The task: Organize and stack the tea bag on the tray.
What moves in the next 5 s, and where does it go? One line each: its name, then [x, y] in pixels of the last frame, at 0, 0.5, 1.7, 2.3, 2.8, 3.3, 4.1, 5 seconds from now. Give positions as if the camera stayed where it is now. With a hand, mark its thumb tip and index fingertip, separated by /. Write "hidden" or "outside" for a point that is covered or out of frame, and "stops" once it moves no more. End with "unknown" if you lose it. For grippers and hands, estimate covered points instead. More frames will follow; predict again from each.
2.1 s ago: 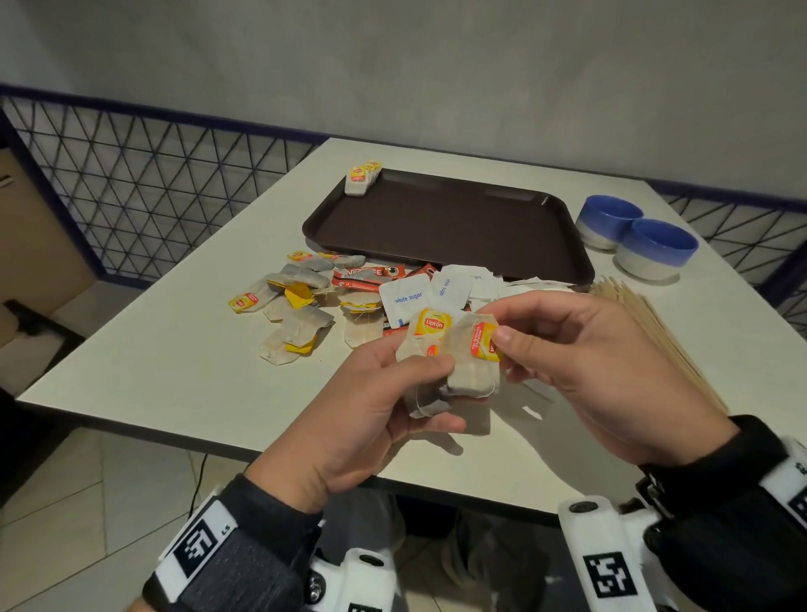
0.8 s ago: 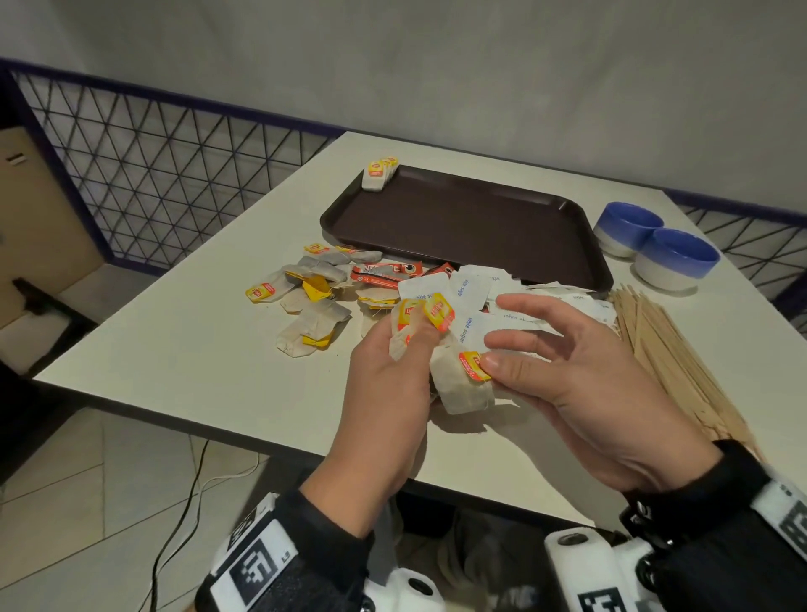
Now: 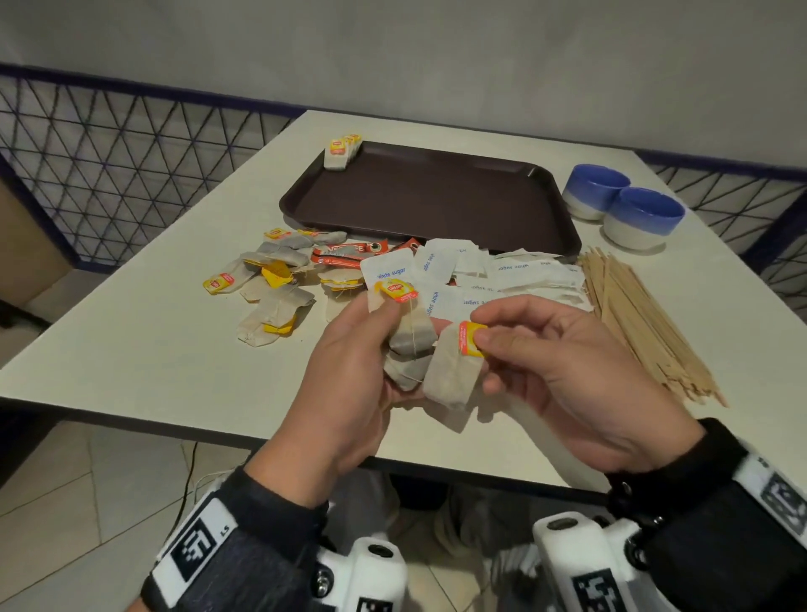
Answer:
bunch of Lipton tea bags: [406, 333] [411, 344] [394, 331] [389, 327] [372, 320] [343, 317] [395, 334] [382, 323]
Lipton tea bag: [454, 363] [466, 353] [460, 353] [456, 361] [437, 345] [412, 320] [452, 378] [452, 370]
left hand: [394, 299]/[421, 297] [436, 300]/[440, 297] [447, 339]/[438, 297] [440, 323]/[437, 298] [422, 324]/[409, 288] [389, 311]/[387, 290] [455, 353]/[451, 321] [427, 330]/[427, 298]
right hand: [476, 343]/[472, 326] [482, 323]/[484, 305] [490, 315]/[494, 314] [488, 329]/[488, 326] [490, 341]/[485, 339] [460, 383]/[457, 383] [460, 323]/[443, 320] [468, 340]/[468, 347]

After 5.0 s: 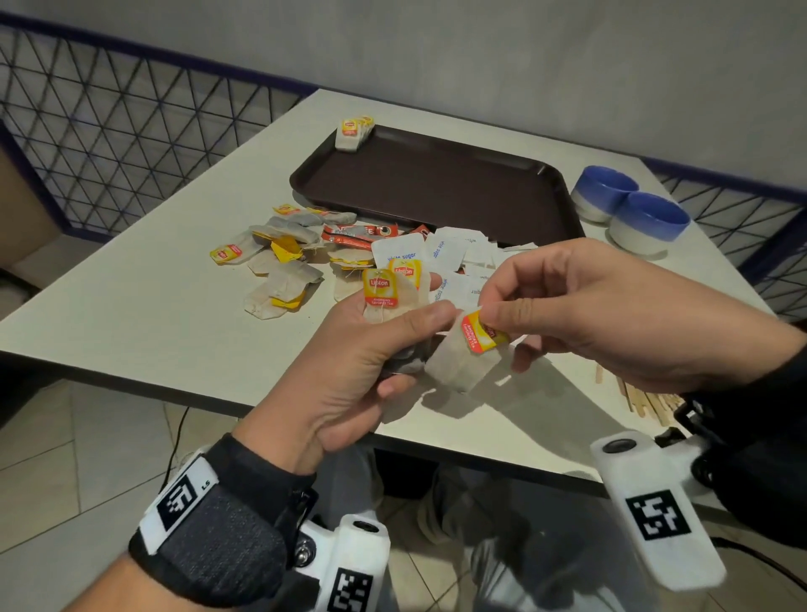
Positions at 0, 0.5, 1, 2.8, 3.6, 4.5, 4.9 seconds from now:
bunch of Lipton tea bags: [396, 303] [394, 298] [399, 300] [402, 304] hidden hidden [315, 283]
Lipton tea bag: [464, 353] [481, 328] [480, 330] [476, 341] hidden hidden [346, 139]
left hand: [443, 311]/[440, 282] [461, 319]/[438, 297] [466, 330]/[436, 308] [459, 319]/[432, 295] unknown
right hand: [482, 324]/[481, 332] [486, 286]/[475, 287] [471, 308]/[471, 294] [470, 323]/[455, 279] unknown

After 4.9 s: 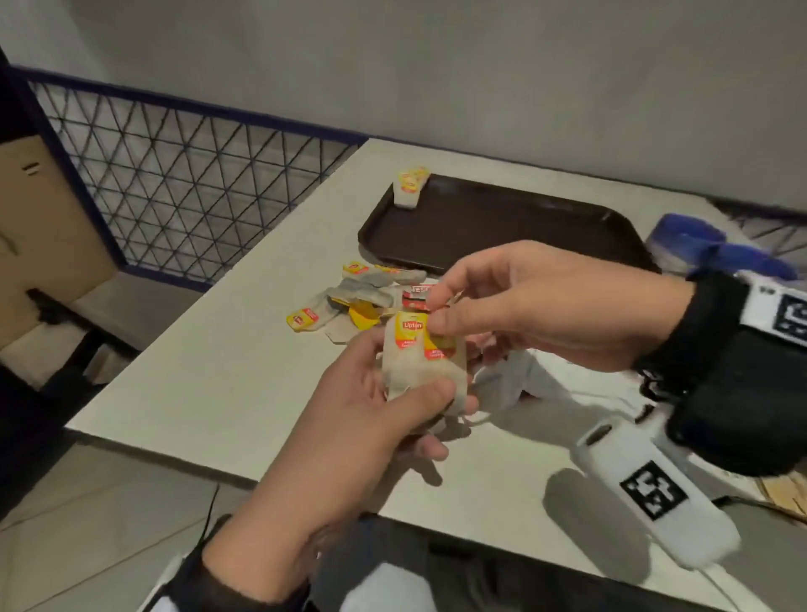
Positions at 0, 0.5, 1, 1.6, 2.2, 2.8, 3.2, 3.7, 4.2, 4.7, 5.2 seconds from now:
bunch of Lipton tea bags: [411, 366] [477, 394] [432, 384] [269, 325] hidden hidden hidden [398, 365] [519, 411] [536, 418] [526, 414]
Lipton tea bag: [441, 362] [548, 388] [519, 354] [416, 193] hidden hidden [406, 193] stops
Lipton tea bag: hidden [494, 426] [453, 411] [288, 345] hidden hidden hidden [429, 393] [547, 445] [563, 461] [557, 455]
left hand: [455, 390]/[439, 343] [540, 418]/[515, 371] [461, 386]/[460, 352] [295, 328]/[298, 295] unknown
right hand: [435, 335]/[433, 324] [558, 361]/[552, 351] [537, 341]/[526, 341] [416, 187]/[416, 182] unknown

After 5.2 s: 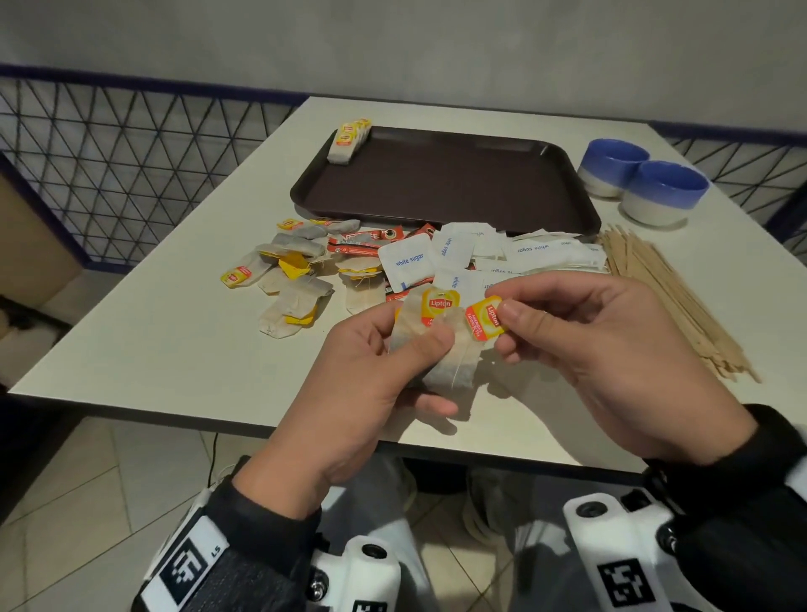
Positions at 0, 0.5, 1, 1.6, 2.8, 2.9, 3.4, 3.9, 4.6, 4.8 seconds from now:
bunch of Lipton tea bags: [426, 326] [408, 317] [382, 308] [356, 299] [381, 311] [387, 313] [353, 300] [348, 303] [349, 309] [369, 314]
Lipton tea bag: [454, 357] [444, 366] [429, 342] [400, 331] [421, 359] [425, 363] [405, 331] [402, 316] [399, 325] [416, 342]
left hand: [449, 332]/[459, 315] [440, 317]/[445, 305] [423, 310]/[419, 294] [398, 293]/[401, 285] [419, 310]/[427, 305] [427, 309]/[431, 303] [401, 297]/[404, 286] [398, 296]/[394, 281] [402, 311]/[398, 310] [417, 323]/[414, 318]
right hand: [506, 318]/[489, 301] [472, 339]/[471, 331] [450, 384]/[452, 389] [452, 465]/[456, 470] [462, 326]/[431, 309] [462, 330]/[434, 316] [477, 351]/[462, 344] [423, 487]/[420, 484] [448, 387]/[442, 372] [477, 346]/[461, 330]

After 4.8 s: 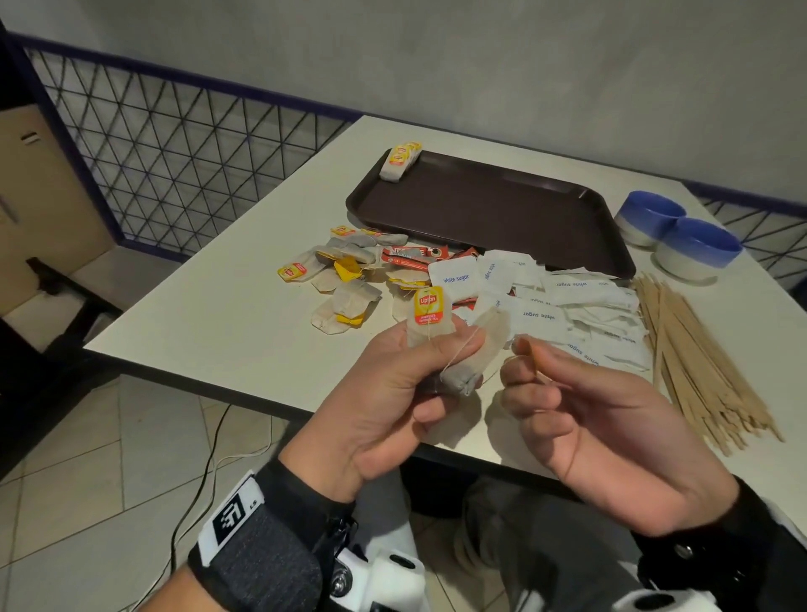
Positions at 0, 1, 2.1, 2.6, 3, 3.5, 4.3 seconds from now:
bunch of Lipton tea bags: [430, 322] [465, 346] [451, 337] [458, 343] [468, 353] [463, 351] [441, 343]
Lipton tea bag: [475, 352] [520, 405] [532, 367] [531, 369] [536, 374] [537, 377] [516, 362]
Lipton tea bag: hidden [465, 346] [451, 337] [458, 343] [468, 353] [463, 351] [441, 343]
left hand: [475, 336]/[470, 332] [523, 382]/[505, 366] [514, 374]/[492, 332] [518, 379]/[497, 339] [532, 398]/[517, 350] [524, 384]/[503, 345] [517, 362]/[494, 314]
right hand: [545, 361]/[521, 347] [533, 382]/[548, 383] [529, 356]/[531, 329] [528, 358]/[531, 326] [543, 373]/[525, 345] [533, 365]/[535, 336] [515, 354]/[503, 316]

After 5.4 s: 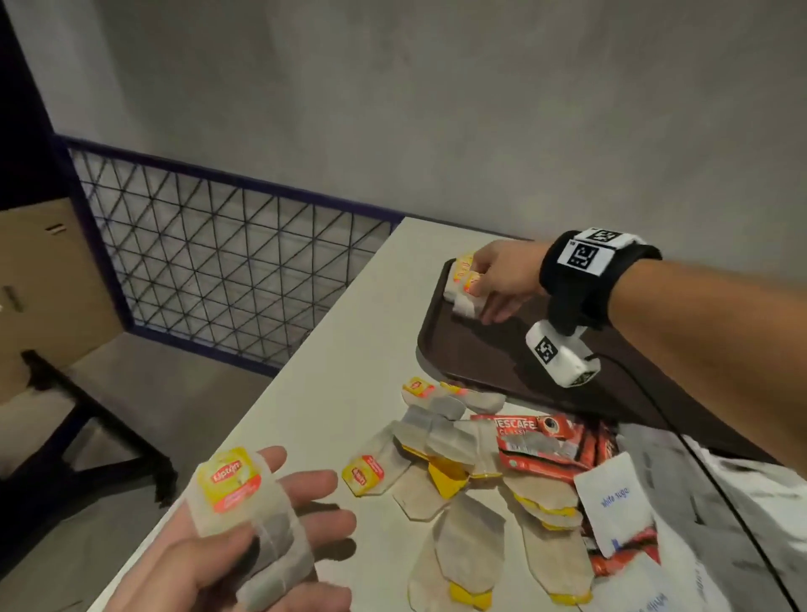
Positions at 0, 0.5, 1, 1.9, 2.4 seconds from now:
bunch of Lipton tea bags: hidden hidden [286, 523] outside outside
Lipton tea bag: [469, 299] [454, 292] stops
Lipton tea bag: hidden hidden [281, 500] outside outside
right hand: [474, 292]/[472, 285] [455, 314]/[463, 294] [487, 270]/[504, 231] outside outside

